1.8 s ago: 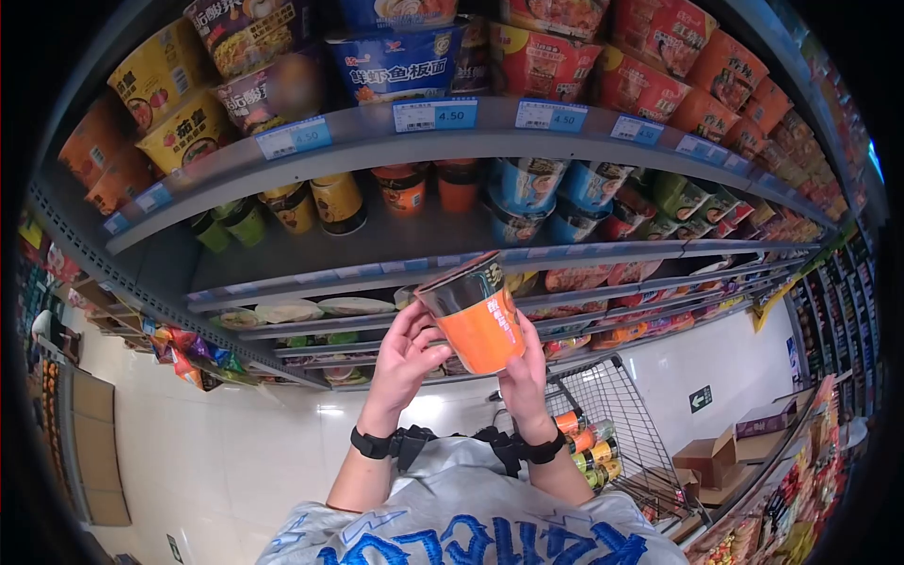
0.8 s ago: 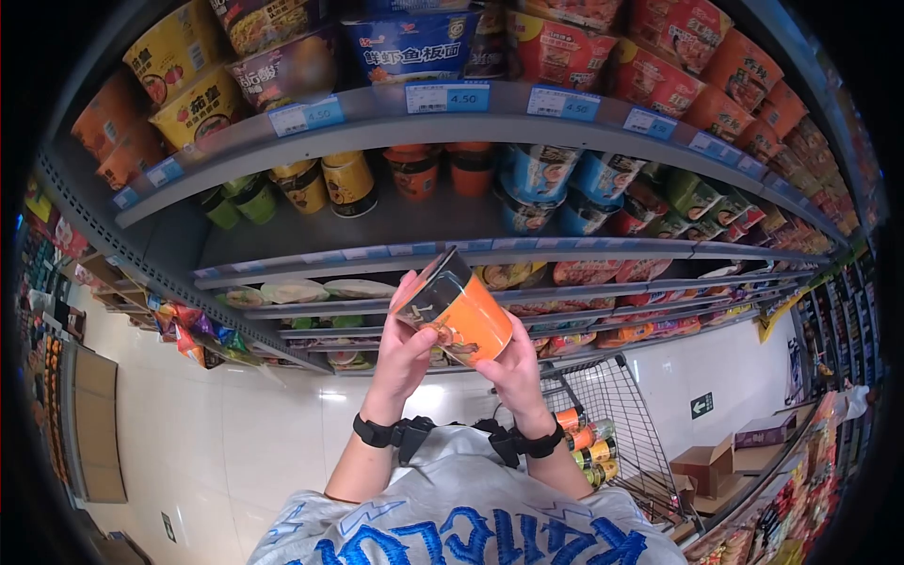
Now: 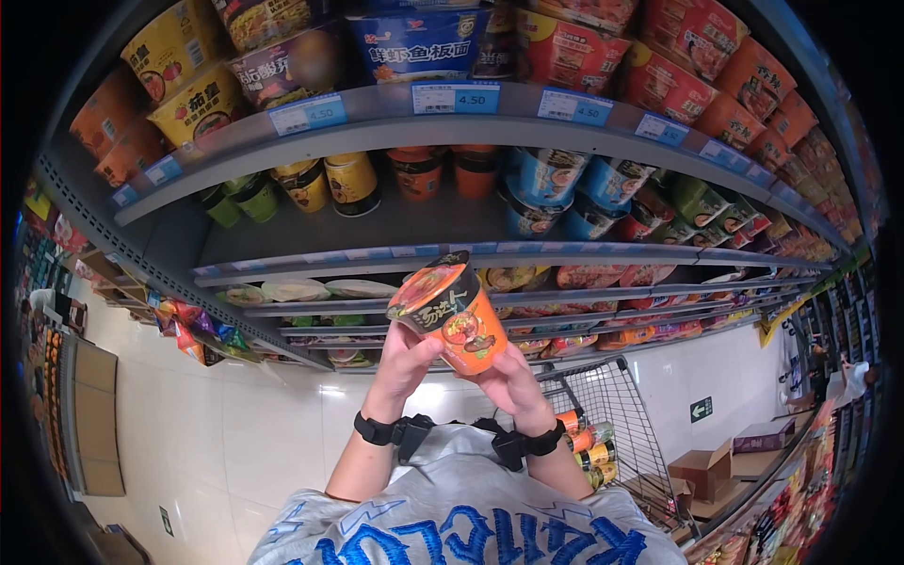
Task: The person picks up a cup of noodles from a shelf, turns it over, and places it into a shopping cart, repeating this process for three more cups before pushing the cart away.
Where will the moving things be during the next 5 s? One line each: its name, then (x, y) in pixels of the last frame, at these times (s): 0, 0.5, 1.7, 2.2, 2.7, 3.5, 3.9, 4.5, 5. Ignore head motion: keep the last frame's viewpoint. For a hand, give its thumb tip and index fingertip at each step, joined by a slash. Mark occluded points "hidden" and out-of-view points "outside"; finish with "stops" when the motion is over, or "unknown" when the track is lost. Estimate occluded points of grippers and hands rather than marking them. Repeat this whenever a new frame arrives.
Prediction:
orange noodle cup with black band: (452, 314) (449, 311) (457, 307) (463, 312) (459, 310) (475, 310) (473, 317) (475, 309) (448, 310)
left hand: (439, 345)/(433, 285) (439, 338)/(433, 286) (441, 328)/(431, 290) (440, 341)/(432, 287) (426, 328)/(421, 283) (430, 317)/(426, 286) (444, 326)/(445, 297) (450, 355)/(436, 295) (425, 343)/(391, 270)
right hand: (496, 355)/(472, 327) (497, 347)/(464, 326) (454, 366)/(497, 309) (488, 365)/(494, 313) (478, 361)/(500, 309) (484, 353)/(507, 301) (502, 349)/(492, 310) (511, 340)/(506, 307) (479, 351)/(490, 310)

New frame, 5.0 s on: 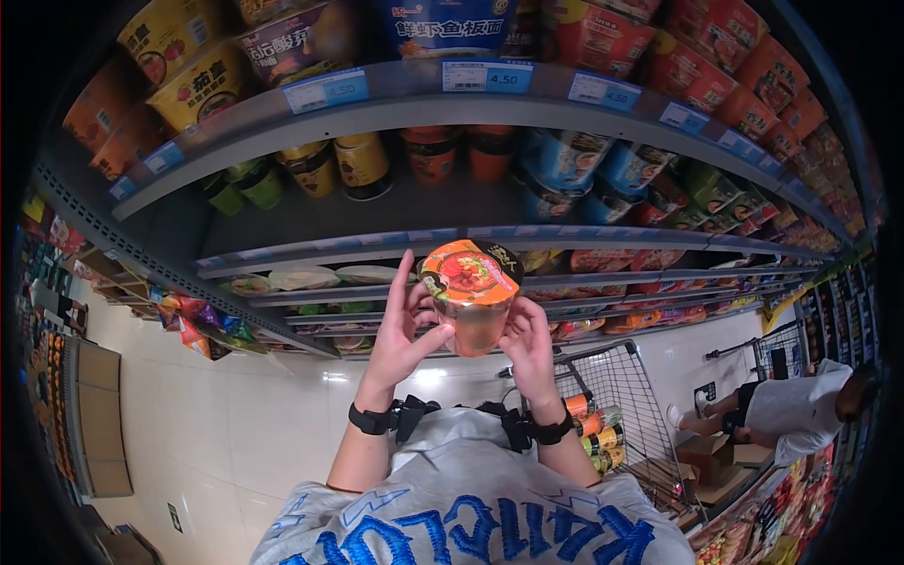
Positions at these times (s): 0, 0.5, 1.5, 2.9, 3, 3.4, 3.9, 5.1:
orange noodle cup with black band: (472, 295) (453, 304) (506, 375) (564, 402) (565, 402) (566, 403) (555, 391) (555, 391)
left hand: (452, 330)/(413, 255) (366, 297)/(391, 292) (526, 352)/(526, 320) (609, 393)/(611, 385) (609, 394)/(613, 385) (608, 398)/(613, 385) (600, 392)/(599, 384) (356, 436)/(354, 432)
right hand: (503, 337)/(513, 294) (453, 340)/(464, 306) (538, 389)/(551, 377) (615, 394)/(611, 402) (617, 394)/(614, 401) (610, 401)/(614, 404) (593, 404)/(598, 404) (502, 478)/(527, 467)

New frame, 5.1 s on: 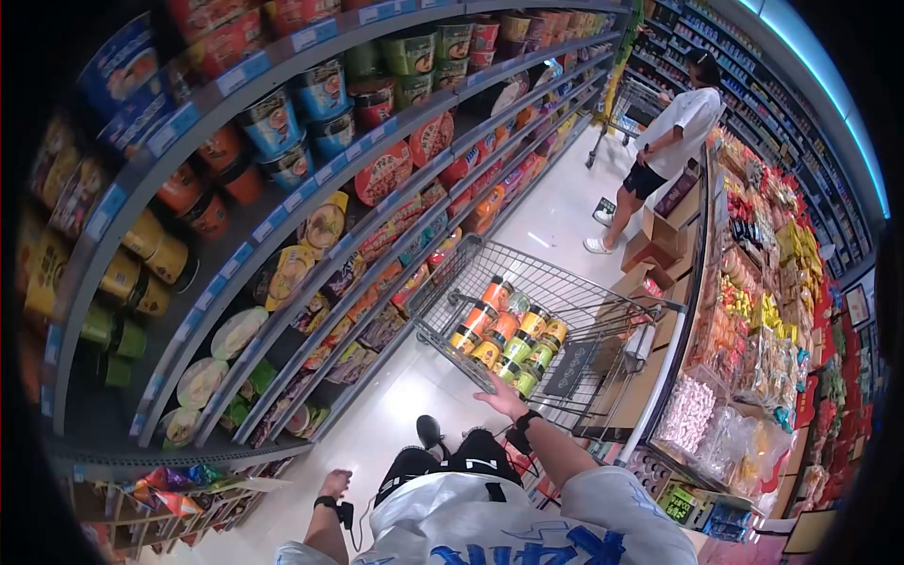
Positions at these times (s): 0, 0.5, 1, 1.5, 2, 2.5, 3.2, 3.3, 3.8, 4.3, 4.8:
orange noodle cup with black band: (497, 292) (497, 292) (497, 292) (375, 457) (355, 499) (348, 539) outside outside outside outside outside
wire shopping cart: (540, 339) (540, 339) (494, 400) (474, 426) (455, 454) (433, 474) (420, 512) (420, 516) (415, 543) outside outside
left hand: (350, 474)/(349, 474) outside outside outside outside outside outside outside outside outside outside
right hand: (473, 396)/(488, 372) (442, 458)/(459, 425) (414, 498)/(429, 468) (404, 547)/(420, 519) outside/(446, 564) outside outside outside outside outside outside

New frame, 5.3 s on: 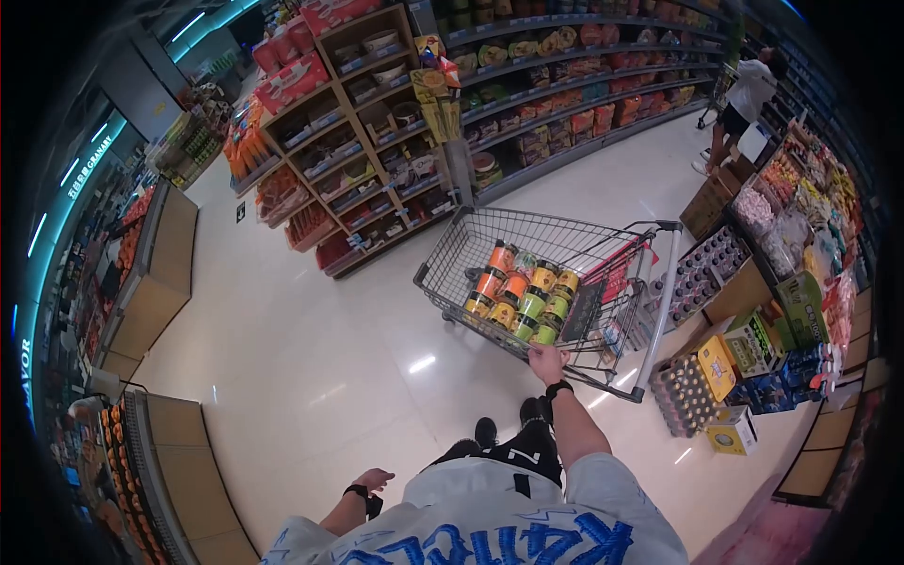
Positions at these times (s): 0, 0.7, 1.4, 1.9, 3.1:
orange noodle cup with black band: (503, 256) (483, 316) (439, 392) (430, 419) (520, 441)
wire shopping cart: (538, 292) (528, 334) (493, 402) (481, 443) (556, 490)
left hand: (395, 476)/(389, 478) (435, 515)/(429, 514) (408, 530)/(406, 525) outside (403, 561)/(405, 545)
right hand: (531, 353)/(530, 346) (542, 397)/(545, 399) (516, 462)/(525, 459) (497, 506)/(507, 504) (538, 543)/(544, 542)

